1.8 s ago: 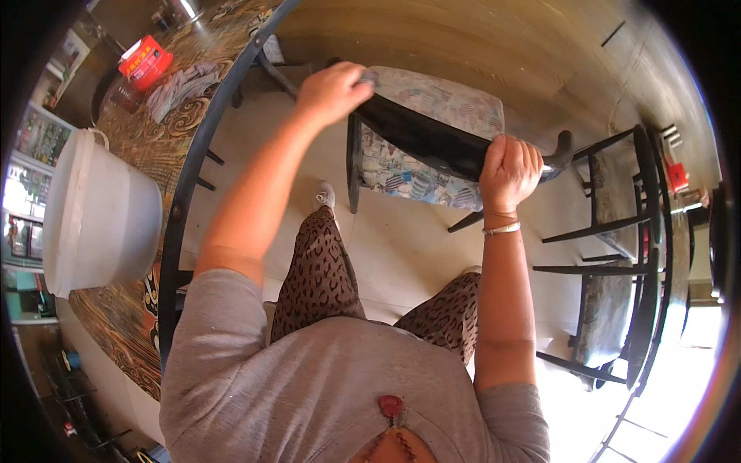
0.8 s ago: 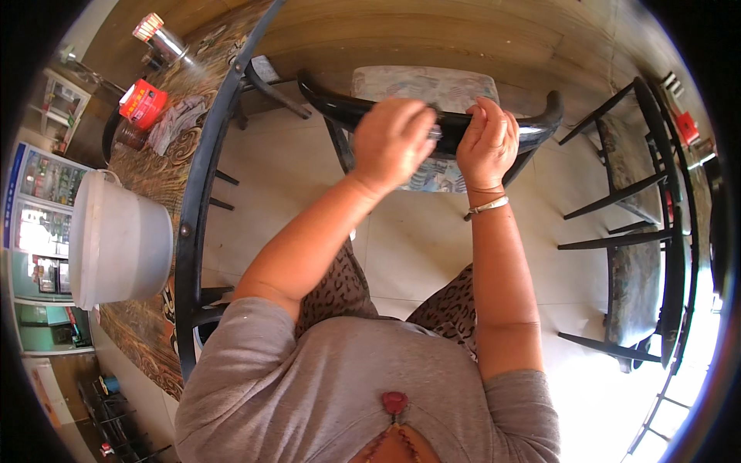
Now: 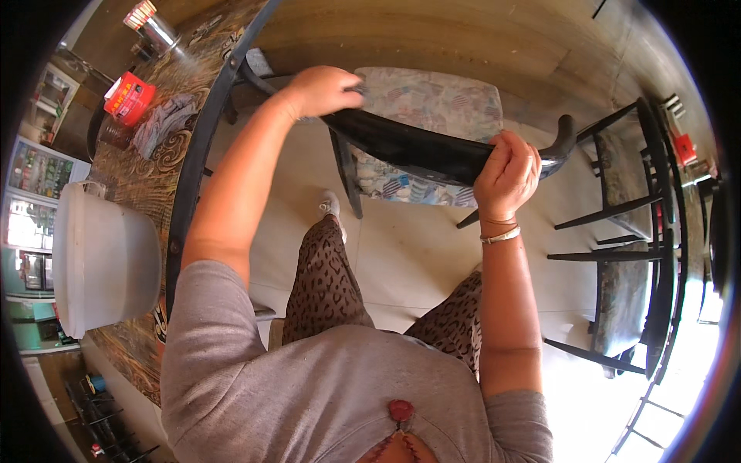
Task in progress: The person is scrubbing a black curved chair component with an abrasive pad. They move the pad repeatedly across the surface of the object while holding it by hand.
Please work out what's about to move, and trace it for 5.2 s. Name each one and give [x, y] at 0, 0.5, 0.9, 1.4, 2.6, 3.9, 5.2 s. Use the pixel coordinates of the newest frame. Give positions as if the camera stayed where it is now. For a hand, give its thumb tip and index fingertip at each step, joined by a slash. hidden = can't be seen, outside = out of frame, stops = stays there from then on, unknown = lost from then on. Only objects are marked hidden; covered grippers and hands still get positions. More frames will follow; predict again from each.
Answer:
steel wool scouring pad: [357, 89] [455, 156] [486, 148] hidden hidden hidden [493, 196]
black chair with curved backrest and patterned seat: [424, 148] [421, 143] [418, 145] [406, 145] [396, 131] [393, 133] [454, 156]
left hand: [359, 99]/[347, 93] [447, 145]/[437, 134] [470, 159]/[455, 146] [365, 89]/[355, 89] [340, 64]/[337, 72] [455, 137]/[435, 134] [484, 197]/[491, 166]
right hand: [503, 138]/[502, 132] [502, 139]/[501, 134] [503, 139]/[502, 131] [510, 144]/[509, 136] [525, 149]/[523, 142] [514, 136]/[514, 131] [449, 219]/[500, 184]

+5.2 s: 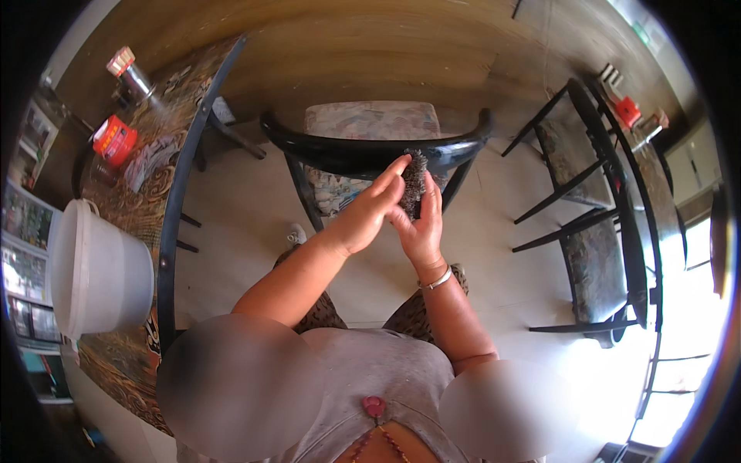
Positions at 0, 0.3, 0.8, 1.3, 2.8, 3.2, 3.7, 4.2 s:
steel wool scouring pad: [413, 179] [403, 155] [428, 140] [440, 123] [413, 148] [380, 145] [382, 136] [303, 117]
black chair with curved backrest and patterned seat: [374, 154] [386, 155] [399, 155] [410, 156] [397, 160] [376, 154] [341, 158] [324, 160]
left hand: [399, 177]/[409, 158] [402, 127]/[395, 126] [408, 140]/[400, 139] [402, 135]/[392, 137] [400, 137]/[400, 131] [384, 137]/[375, 122] [347, 135]/[340, 141] [295, 121]/[295, 129]
right hand: [383, 207]/[420, 171] [392, 177]/[418, 152] [415, 154]/[437, 134] [433, 138]/[445, 132] [406, 171]/[427, 145] [380, 166]/[386, 139] [379, 154]/[393, 137] [298, 138]/[326, 130]

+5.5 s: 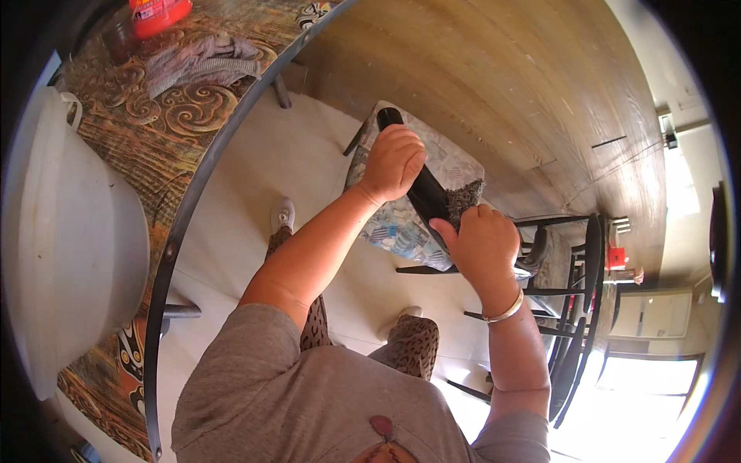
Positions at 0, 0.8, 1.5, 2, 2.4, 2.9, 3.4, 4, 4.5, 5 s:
steel wool scouring pad: [464, 200] [432, 129] [373, 112] [377, 107] [390, 118] [392, 161] [386, 170] [380, 129] [382, 138] [387, 121]
black chair with curved backrest and patterned seat: [428, 200] [429, 196] [417, 195] [423, 193] [425, 192] [423, 199] [420, 199] [424, 200] [435, 212] [438, 212]
left hand: [425, 157]/[420, 156] [425, 160]/[422, 162] [427, 165]/[429, 161] [425, 165]/[427, 164] [424, 162]/[428, 159] [446, 222]/[448, 211] [460, 225]/[466, 204] [457, 222]/[463, 207] stops
right hand: [435, 223]/[469, 228] [434, 144]/[434, 144] [377, 124]/[380, 114] [379, 117]/[383, 107] [396, 127]/[399, 122] [404, 172]/[396, 152] [396, 174]/[389, 155] [380, 142]/[384, 130] [390, 153]/[387, 137] [389, 137]/[387, 122]

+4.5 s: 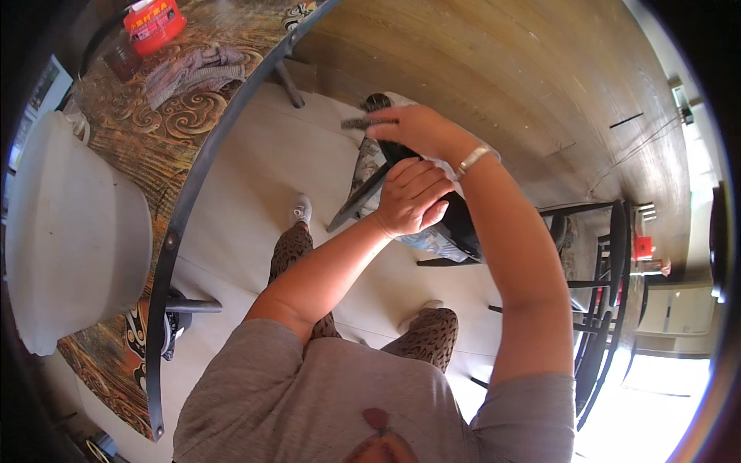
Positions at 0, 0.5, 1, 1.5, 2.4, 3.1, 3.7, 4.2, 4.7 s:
steel wool scouring pad: [364, 122] [369, 105] [438, 207] [449, 226] [550, 278] [459, 289] [492, 265] [505, 258] [490, 258]
black chair with curved backrest and patterned seat: [426, 192] [428, 193] [436, 195] [452, 215] [472, 243] [462, 250] [483, 247] [488, 251] [490, 247]
left hand: [446, 201]/[450, 185] [444, 197]/[450, 181] [412, 180]/[408, 159] [481, 198]/[448, 196] [457, 212]/[440, 204] [462, 269]/[465, 235] [508, 246]/[489, 228] [514, 243]/[494, 232] [514, 237]/[493, 228]
right hand: [371, 135]/[371, 121] [370, 120]/[371, 106] [444, 234]/[437, 211] [439, 241]/[446, 228] [545, 280]/[544, 273] [451, 288]/[473, 280] [482, 267]/[500, 265] [501, 259]/[508, 259] [485, 260]/[491, 261]

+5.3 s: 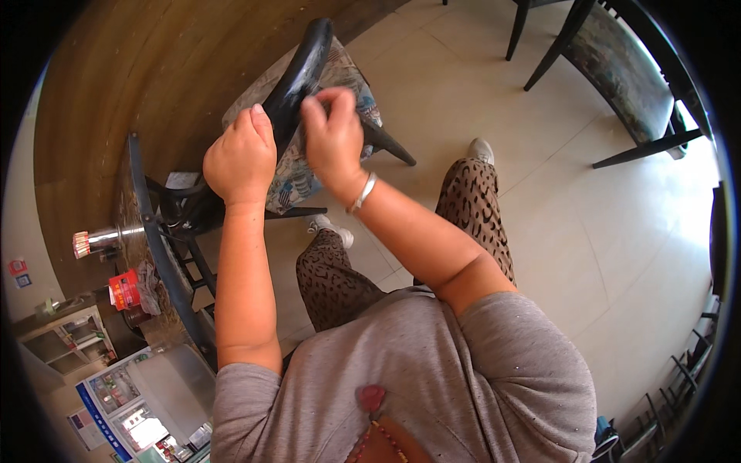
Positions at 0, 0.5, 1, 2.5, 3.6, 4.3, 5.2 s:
steel wool scouring pad: [315, 98] [278, 106] hidden [300, 78] [303, 114] [324, 127] [354, 150]
right hand: [306, 102]/[320, 100] [274, 122]/[280, 117] [314, 67]/[316, 66] [301, 86]/[305, 75] [288, 131]/[312, 109] [342, 105]/[339, 106] [356, 126]/[359, 118]

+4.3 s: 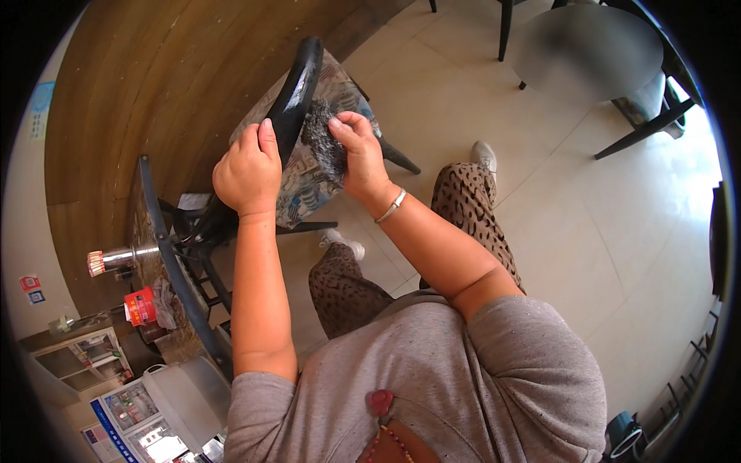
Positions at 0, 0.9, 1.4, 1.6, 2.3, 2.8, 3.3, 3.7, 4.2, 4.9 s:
steel wool scouring pad: [324, 139] [353, 158] [361, 154] [376, 142] [318, 131] [319, 105] [307, 119] [319, 112] [306, 115] [315, 83]
right hand: [339, 117]/[337, 118] [353, 135]/[355, 128] [363, 127]/[362, 124] [384, 126]/[376, 125] [316, 131]/[322, 118] [312, 120]/[337, 101] [305, 136]/[320, 109] [308, 114]/[322, 99] [303, 114]/[318, 105] [309, 92]/[323, 86]

